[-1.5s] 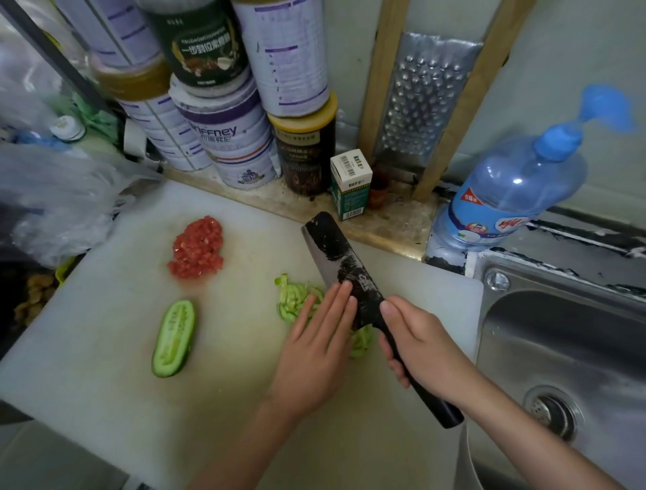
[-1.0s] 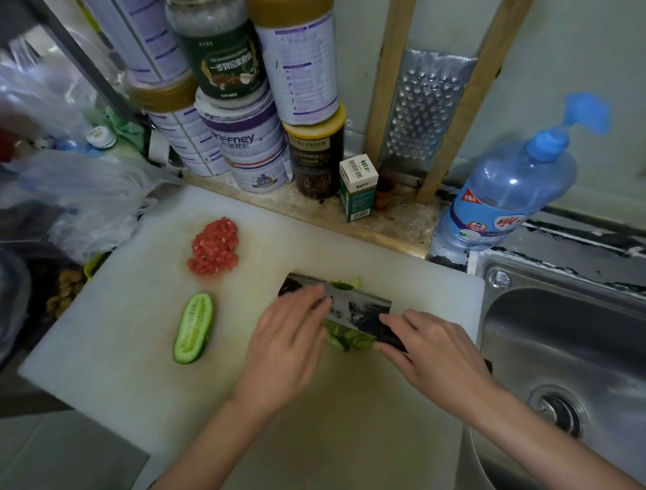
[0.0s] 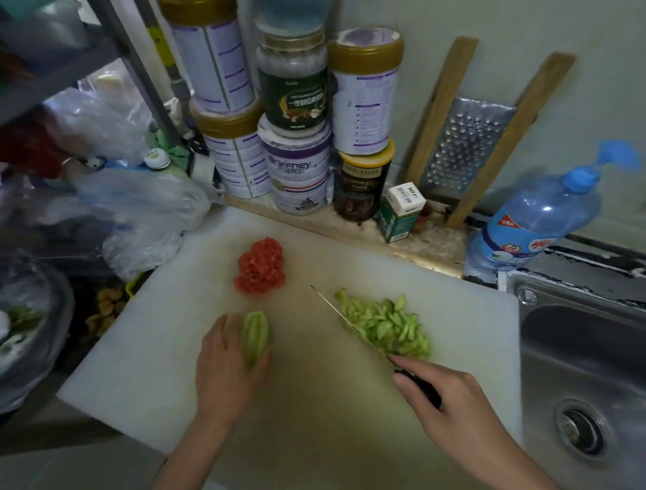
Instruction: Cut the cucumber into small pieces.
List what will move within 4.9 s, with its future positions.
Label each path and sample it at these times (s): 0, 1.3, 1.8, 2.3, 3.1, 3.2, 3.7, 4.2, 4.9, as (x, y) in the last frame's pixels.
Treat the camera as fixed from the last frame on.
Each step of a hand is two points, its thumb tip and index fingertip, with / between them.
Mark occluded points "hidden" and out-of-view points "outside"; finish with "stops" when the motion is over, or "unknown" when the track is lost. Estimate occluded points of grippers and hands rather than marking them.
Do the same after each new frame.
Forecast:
black-handled kitchen knife: (371, 346) (315, 374) (320, 370) (321, 354) (319, 383) (320, 383) (320, 366) (317, 382) (328, 366)
cucumber half: (253, 338) (288, 355) (292, 353) (289, 351) (282, 373) (282, 372) (292, 368) (287, 369) (287, 372)
left hand: (270, 349)/(238, 326) (275, 372)/(279, 343) (286, 360)/(285, 340) (288, 356)/(285, 334) (287, 370)/(279, 359) (287, 370)/(280, 356) (292, 374)/(288, 350) (291, 376)/(284, 357) (287, 377)/(284, 354)
right hand: (393, 381)/(380, 359) (336, 404)/(328, 373) (343, 404)/(332, 378) (340, 381)/(331, 352) (347, 421)/(337, 392) (348, 419)/(339, 390) (340, 391)/(329, 365) (346, 415)/(334, 386) (351, 401)/(336, 370)

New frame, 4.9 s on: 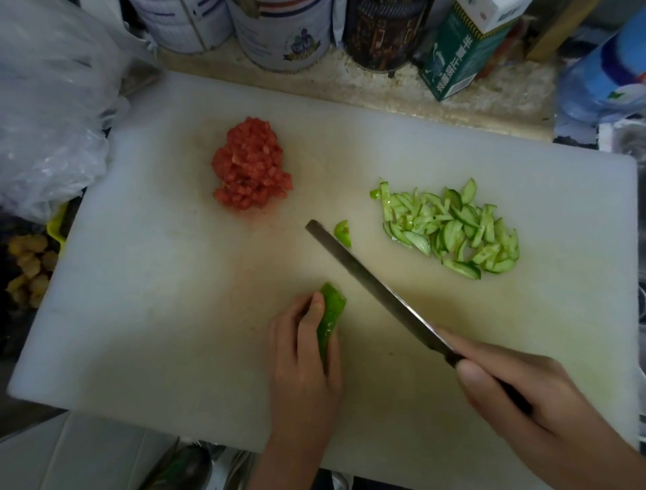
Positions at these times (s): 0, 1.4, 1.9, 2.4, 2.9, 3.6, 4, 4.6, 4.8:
black-handled kitchen knife: (404, 313) (393, 350) (395, 360) (382, 354) (392, 370) (364, 349) (378, 383) (381, 400) (379, 400)
cucumber half: (328, 317) (327, 325) (324, 330) (320, 332) (322, 338) (322, 350) (318, 347) (315, 358) (316, 357)
left hand: (328, 322)/(318, 294) (328, 331)/(320, 311) (323, 340)/(311, 309) (324, 343)/(313, 319) (328, 343)/(313, 318) (324, 354)/(314, 335) (319, 362)/(304, 334) (318, 365)/(308, 350) (317, 367)/(307, 351)
right hand: (458, 365)/(420, 319) (450, 401)/(409, 351) (471, 421)/(423, 366) (433, 403)/(397, 352) (462, 436)/(414, 380) (408, 393)/(372, 348) (453, 444)/(406, 386) (448, 461)/(405, 398) (443, 463)/(402, 398)

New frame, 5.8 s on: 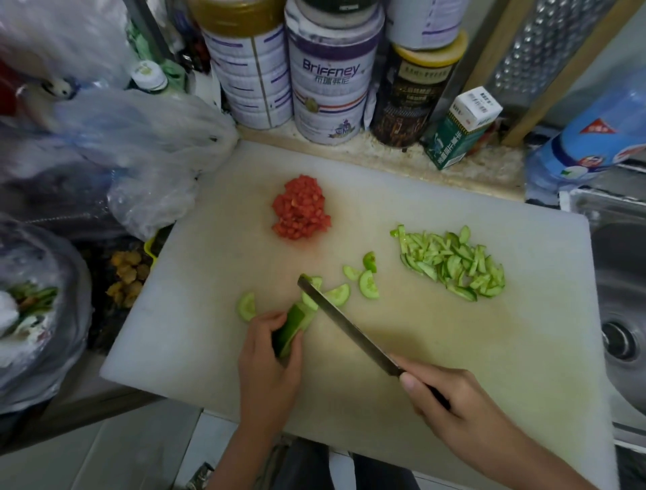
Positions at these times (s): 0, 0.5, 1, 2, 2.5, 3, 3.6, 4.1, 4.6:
black-handled kitchen knife: (361, 339) (332, 323) (339, 314) (369, 317) (407, 318) (431, 312) (458, 320) (461, 316) (461, 307)
cucumber half: (290, 329) (286, 334) (214, 312) (204, 303) stops
small stack of cucumber slices: (246, 305) (246, 305) (246, 305) (294, 292) (309, 285) (313, 289) (335, 291) (330, 285) (334, 292)
left hand: (297, 333)/(287, 318) (291, 331)/(282, 327) (218, 308)/(200, 287) (300, 282)/(296, 279) (313, 289)/(302, 278) (318, 293)/(314, 281) (327, 290)/(330, 273) (323, 280)/(325, 264) (328, 288)/(318, 285)
right hand: (401, 375)/(375, 349) (362, 349)/(338, 335) (371, 359)/(354, 319) (400, 372)/(387, 327) (447, 363)/(425, 324) (482, 357)/(453, 319) (503, 361)/(473, 320) (510, 361)/(479, 317) (511, 352)/(474, 309)

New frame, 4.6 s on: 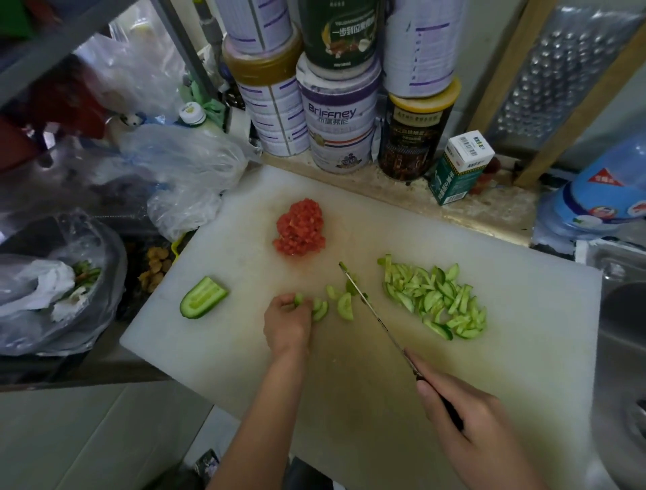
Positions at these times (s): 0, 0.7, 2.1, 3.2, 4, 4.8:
black-handled kitchen knife: (392, 336) (401, 317) (334, 357) (309, 366) (341, 365) (406, 380)
small stack of cucumber slices: (314, 307) (312, 313) (316, 351) (314, 352) (317, 343) (373, 354)
left hand: (309, 302)/(301, 299) (315, 328)/(308, 312) (314, 352)/(314, 349) (310, 355)/(313, 352) (321, 356)/(314, 349) (371, 363)/(374, 332)
right hand: (423, 387)/(407, 342) (437, 363)/(417, 320) (351, 402)/(343, 372) (315, 411)/(319, 375) (351, 425)/(344, 385) (428, 451)/(410, 403)

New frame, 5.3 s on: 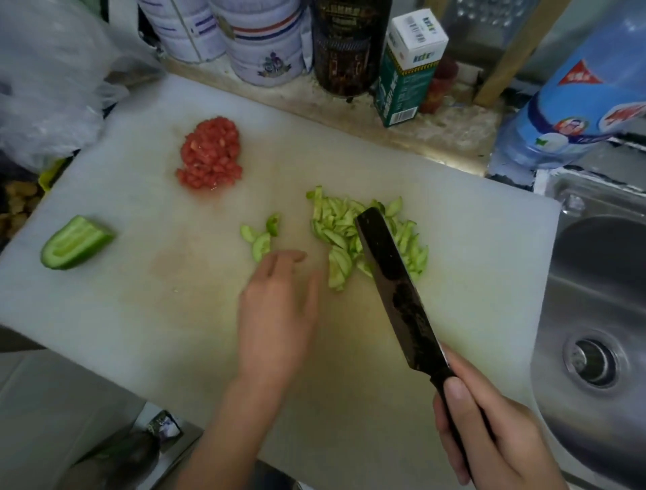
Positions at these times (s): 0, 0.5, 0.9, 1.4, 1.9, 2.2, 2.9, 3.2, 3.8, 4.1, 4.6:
black-handled kitchen knife: (408, 311) (350, 300) (321, 295) (292, 284) (277, 299) (262, 304) (250, 308) (241, 327) (237, 290) (260, 303) (311, 314)
half-moon cucumber slices: (261, 247) (260, 245) (237, 231) (254, 240) (248, 291) (241, 289) (244, 300) (242, 302) (240, 297) (245, 296) (281, 276)
left hand: (316, 271)/(304, 253) (266, 246)/(254, 234) (246, 225)/(234, 209) (260, 247)/(261, 220) (249, 296)/(252, 282) (261, 292)/(243, 277) (241, 295)/(240, 285) (239, 295)/(240, 291) (236, 293)/(238, 297) (253, 310)/(246, 276) (293, 279)/(281, 248)
right hand: (450, 397)/(415, 342) (449, 375)/(389, 367) (357, 363)/(339, 316) (309, 351)/(305, 312) (299, 381)/(297, 334) (265, 380)/(276, 336) (252, 379)/(254, 331) (242, 404)/(247, 353) (235, 334)/(240, 302) (268, 374)/(264, 325) (325, 402)/(318, 341)

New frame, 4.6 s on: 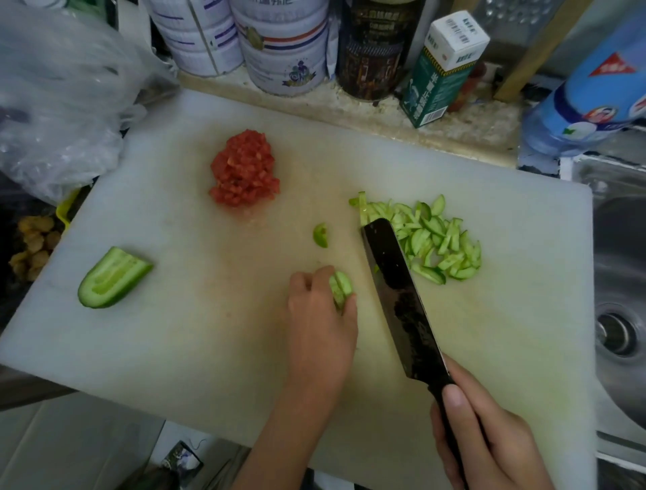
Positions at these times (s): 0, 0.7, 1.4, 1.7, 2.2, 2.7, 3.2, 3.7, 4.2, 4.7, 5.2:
black-handled kitchen knife: (412, 323) (495, 291) (505, 283) (489, 284) (447, 291) (358, 334) (329, 320) (313, 337) (312, 296) (309, 329) (346, 312)
half-moon cucumber slices: (340, 287) hidden hidden hidden hidden (375, 261) stops
thin cucumber slice: hidden (449, 251) (401, 226) (384, 239) (305, 265) (309, 316) (308, 314) (305, 317) (308, 315) (303, 317) (308, 313)
left hand: (353, 289)/(335, 259) (427, 262)/(419, 243) (399, 229)/(394, 216) (393, 248)/(388, 227) (319, 272)/(304, 258) (305, 328)/(300, 309) (302, 316)/(302, 306) (299, 316)/(302, 306) (297, 314)/(301, 306) (293, 317)/(301, 319) (308, 314)/(302, 309)
right hand: (458, 413)/(423, 350) (536, 344)/(507, 300) (563, 334)/(532, 298) (545, 339)/(513, 304) (498, 360)/(466, 322) (402, 399)/(373, 364) (361, 391)/(345, 352) (325, 412)/(315, 364) (332, 355)/(315, 330) (318, 383)/(317, 364) (378, 374)/(350, 349)

